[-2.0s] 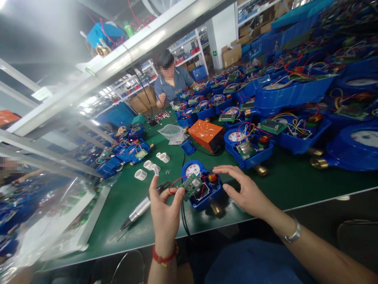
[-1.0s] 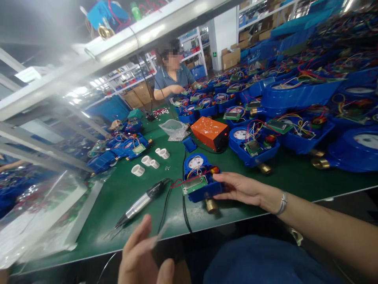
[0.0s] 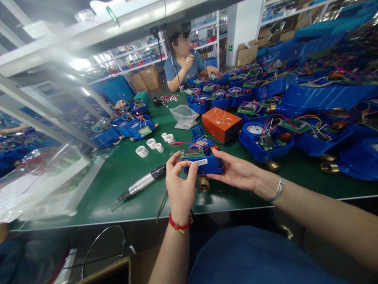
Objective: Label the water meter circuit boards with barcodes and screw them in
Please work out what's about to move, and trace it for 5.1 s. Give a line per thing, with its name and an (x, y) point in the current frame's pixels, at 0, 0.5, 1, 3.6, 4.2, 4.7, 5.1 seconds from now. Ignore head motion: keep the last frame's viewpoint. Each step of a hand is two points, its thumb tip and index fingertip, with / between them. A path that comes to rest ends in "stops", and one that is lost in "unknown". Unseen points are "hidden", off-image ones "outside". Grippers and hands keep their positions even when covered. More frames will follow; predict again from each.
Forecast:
blue water meter body: (202, 162) (202, 162) (203, 164) (203, 188) (200, 182) stops
green circuit board with display: (194, 154) (195, 153) (196, 156) hidden (193, 149) (181, 151) (182, 151)
left hand: (195, 163)/(194, 166) (196, 162)/(195, 166) (199, 163)/(196, 170) (206, 157)/(220, 154) (188, 166)/(188, 149) (188, 161)/(190, 156) (194, 160)/(192, 162)
right hand: (211, 152)/(208, 152) (211, 153)/(209, 153) (211, 156)/(209, 154) (203, 146)/(199, 146) (192, 160)/(187, 141) (183, 157)/(164, 140) (181, 156)/(175, 147)

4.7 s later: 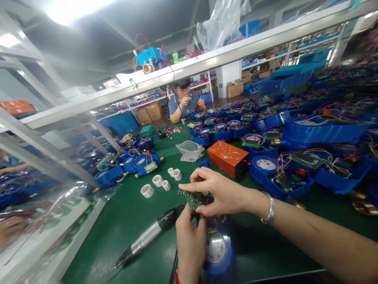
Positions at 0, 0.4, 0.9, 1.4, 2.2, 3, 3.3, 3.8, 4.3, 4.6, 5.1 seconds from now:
green circuit board with display: (196, 199) (195, 199) (198, 198) (192, 205) (205, 203) (204, 207) (206, 205) (214, 208) (210, 206) stops
small blue plastic tray: (204, 165) (204, 165) (204, 165) (205, 168) (223, 179) (215, 192) (212, 198) (209, 196) stops
left hand: (204, 210)/(205, 203) (210, 209)/(208, 211) (209, 209)/(210, 210) (201, 215)/(204, 221) (207, 216)/(201, 206) (205, 221)/(202, 214) (210, 224)/(215, 215) (223, 230)/(226, 224) (214, 223)/(222, 215) (206, 220)/(214, 214) (206, 225)/(215, 215)
right hand: (199, 208)/(178, 190) (197, 207)/(187, 194) (200, 209)/(195, 198) (198, 163)/(198, 157) (227, 168)/(232, 177) (193, 191)/(211, 186) (189, 199)/(203, 195) (191, 201)/(206, 196) (187, 189)/(198, 192) (206, 174)/(202, 188) (210, 183)/(202, 180)

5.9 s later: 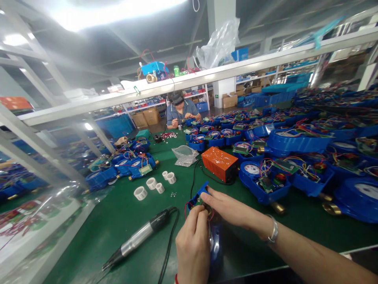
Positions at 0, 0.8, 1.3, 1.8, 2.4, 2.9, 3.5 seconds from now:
small blue plastic tray: hidden (199, 195) (200, 189) (202, 187) (201, 187) (200, 189) (203, 188)
left hand: (205, 217)/(211, 212) (206, 213)/(211, 208) (188, 216)/(191, 208) (193, 205)/(194, 206) (193, 204)/(192, 211) (193, 202)/(192, 209) (195, 202)/(194, 208)

